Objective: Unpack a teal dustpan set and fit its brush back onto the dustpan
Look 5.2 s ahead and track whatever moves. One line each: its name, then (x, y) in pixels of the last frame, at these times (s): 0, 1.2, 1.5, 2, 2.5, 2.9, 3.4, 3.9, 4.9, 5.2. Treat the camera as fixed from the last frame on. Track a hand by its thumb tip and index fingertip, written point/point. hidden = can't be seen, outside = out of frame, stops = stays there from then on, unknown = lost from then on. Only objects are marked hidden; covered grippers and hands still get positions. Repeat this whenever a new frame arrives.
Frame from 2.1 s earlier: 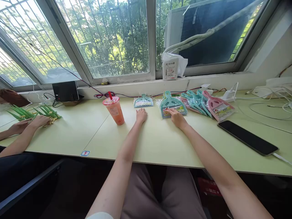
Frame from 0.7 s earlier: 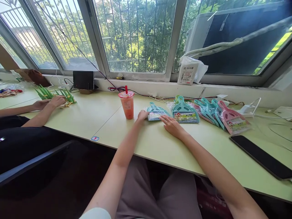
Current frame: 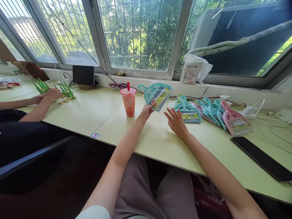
teal dustpan: (156, 95) (164, 99) (168, 102) (172, 105) (172, 104) (172, 105) (168, 106) (167, 108) (167, 110) (180, 107)
teal hand brush: (155, 94) (163, 99) (168, 101) (171, 104) (171, 103) (171, 104) (167, 105) (166, 107) (166, 109) (179, 106)
clear plastic bag: (157, 96) (166, 103) (169, 104) (174, 104) (173, 101) (172, 101) (167, 103) (166, 105) (163, 103) (156, 101)
colorful paper label: (162, 99) (168, 107) (171, 110) (173, 112) (175, 110) (176, 111) (172, 111) (172, 114) (173, 115) (182, 113)
left hand: (155, 104)/(154, 101) (160, 109)/(161, 105) (162, 110)/(162, 107) (166, 113)/(167, 108) (158, 102)/(164, 106) (157, 103)/(162, 109) (153, 102)/(157, 108) (156, 103)/(157, 110) (147, 102)/(153, 105) (143, 103)/(147, 104)
right hand: (170, 121)/(163, 112) (176, 113)/(173, 112) (175, 111)/(175, 114) (176, 114)/(178, 116) (177, 112)/(180, 113) (177, 112)/(180, 112) (175, 113)/(175, 112) (175, 114)/(177, 111) (173, 116)/(177, 112) (183, 115)/(187, 111)

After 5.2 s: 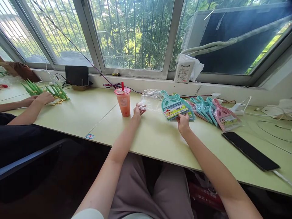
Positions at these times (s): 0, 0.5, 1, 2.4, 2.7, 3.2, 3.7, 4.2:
teal dustpan: (174, 106) (175, 105) (175, 105) (163, 104) (156, 99) (162, 100) (175, 108) (171, 107)
teal hand brush: (173, 105) (174, 104) (175, 104) (163, 104) (155, 99) (163, 100) (177, 108) (174, 108)
clear plastic bag: (151, 100) (142, 103) hidden (146, 101) stops
colorful paper label: (176, 111) (178, 111) (178, 111) (169, 115) (162, 123) (165, 132) stops
right hand: (177, 113)/(180, 109) (178, 112)/(182, 108) (178, 112)/(181, 108) (167, 114)/(167, 113) (161, 124)/(162, 121) (166, 113)/(168, 106) (170, 112)/(175, 108) (171, 111)/(174, 112)

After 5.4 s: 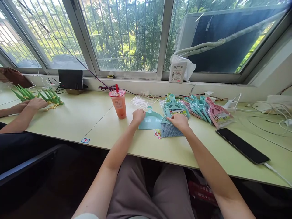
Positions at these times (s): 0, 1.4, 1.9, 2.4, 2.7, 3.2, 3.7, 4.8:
teal dustpan: (150, 120) (150, 120) (150, 120) (150, 120) (149, 120) (160, 117) (163, 116) (154, 102)
teal hand brush: (171, 124) (171, 125) (167, 122) (165, 121) (164, 120) (161, 116) (163, 115) (155, 102)
left hand: (143, 111)/(144, 114) (141, 111)/(145, 106) (141, 109)/(145, 108) (141, 110)/(145, 109) (146, 113)/(145, 113) (158, 108)/(157, 107) (160, 110)/(161, 107) (144, 99)/(145, 101)
right hand: (168, 118)/(171, 121) (173, 118)/(172, 116) (171, 113)/(170, 111) (171, 112)/(169, 110) (169, 110)/(168, 109) (169, 110)/(168, 110) (166, 110)/(166, 107) (171, 108)/(161, 110)

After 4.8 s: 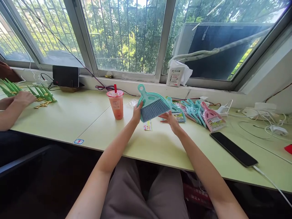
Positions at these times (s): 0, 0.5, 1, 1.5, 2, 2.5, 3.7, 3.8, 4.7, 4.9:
teal dustpan: (153, 104) (143, 107) (147, 107) (151, 107) (150, 105) (150, 105) (164, 109) stops
teal hand brush: (153, 105) (143, 107) (147, 107) (150, 107) (149, 105) (150, 104) (162, 108) (161, 108) (164, 108) (164, 108)
clear plastic bag: (134, 103) (134, 103) (134, 103) (134, 103) (134, 103) (134, 103) (134, 103) (134, 103) (146, 108) (145, 109)
colorful paper label: (148, 126) (145, 126) (186, 101) (159, 105) (159, 106) (157, 108) (167, 113) (166, 112) (169, 113) (168, 113)
left hand: (143, 101)/(144, 103) (140, 108)/(137, 106) (144, 108)/(142, 106) (153, 109)/(150, 105) (151, 108)/(145, 105) (153, 111)/(145, 106) (144, 115)/(144, 112) (145, 114)/(144, 114) (145, 114)/(148, 114) (151, 118)/(151, 118)
right hand: (169, 111)/(159, 113) (147, 132)/(147, 132) (194, 108)/(191, 111) (161, 116)/(157, 111) (156, 121)/(154, 112) (154, 121)/(154, 113) (166, 114)/(169, 114) stops

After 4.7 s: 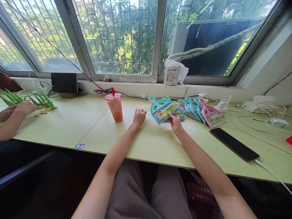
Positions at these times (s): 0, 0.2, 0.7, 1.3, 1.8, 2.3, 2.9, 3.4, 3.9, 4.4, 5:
teal dustpan: (163, 109) (163, 109) (159, 113) (157, 115) (158, 110) (155, 112) (158, 108) (163, 106) (161, 107) (162, 110) (168, 107)
teal hand brush: (162, 108) (162, 108) (158, 111) (156, 114) (157, 109) (154, 111) (157, 106) (162, 105) (160, 106) (161, 109) (167, 106)
clear plastic bag: (142, 109) (141, 111) (134, 110) (135, 107) (142, 97) (142, 98) (148, 94) (158, 98) (158, 99) (162, 100) (168, 104)
colorful paper label: (167, 112) (167, 112) (164, 114) (162, 115) (163, 113) (160, 115) (162, 113) (166, 112) (165, 114) (165, 115) (170, 112)
left hand: (144, 115)/(147, 115) (150, 118)/(151, 118) (138, 117)/(140, 117) (137, 110)/(138, 110) (144, 108)/(146, 107) (143, 108)/(145, 106) (144, 103)/(147, 103) (157, 115)/(158, 112) (158, 116)/(153, 109) (160, 117)/(154, 111) (164, 119)/(165, 118)
right hand: (167, 113)/(169, 113) (167, 113)/(169, 113) (164, 115)/(166, 115) (163, 117)/(165, 116) (163, 114)/(165, 113) (160, 115)/(162, 114) (162, 115)/(163, 113) (165, 113)/(167, 111) (172, 111)/(172, 110) (169, 111)/(171, 111) (171, 112)/(175, 110)

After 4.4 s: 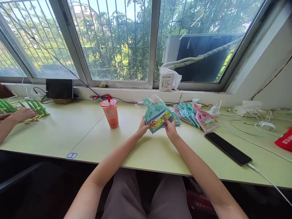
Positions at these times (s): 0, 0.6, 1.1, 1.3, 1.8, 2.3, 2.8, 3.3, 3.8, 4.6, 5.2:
teal dustpan: (158, 116) (163, 113) (164, 112) (161, 115) (158, 114) (158, 114) (148, 112) (154, 117) (156, 116) (157, 115) (157, 113)
teal hand brush: (157, 114) (162, 112) (164, 111) (160, 114) (157, 113) (158, 113) (147, 110) (153, 115) (155, 115) (156, 113) (157, 111)
clear plastic bag: (155, 108) (160, 111) (162, 111) (160, 114) (159, 113) (158, 114) (148, 112) (154, 117) (156, 117) (157, 115) (157, 113)
colorful paper label: (161, 120) (166, 118) (168, 117) (163, 121) (161, 119) (161, 119) (150, 115) (156, 121) (156, 121) (156, 118) (157, 116)
left hand: (155, 123)/(149, 117) (159, 125)/(160, 123) (162, 125)/(163, 125) (158, 123)/(156, 119) (156, 123)/(153, 119) (157, 124)/(156, 121) (144, 118)/(145, 116) (149, 126)/(151, 123) (149, 128)/(149, 123) (150, 129)/(151, 120) (151, 117)/(145, 112)
right hand: (164, 117)/(166, 116) (167, 117)/(170, 115) (168, 116)/(171, 114) (164, 118)/(167, 116) (161, 119)/(164, 118) (161, 120)/(164, 118) (168, 118)/(162, 110) (165, 116)/(164, 116) (164, 118)/(162, 117) (165, 118)/(164, 116) (166, 116)/(165, 116)

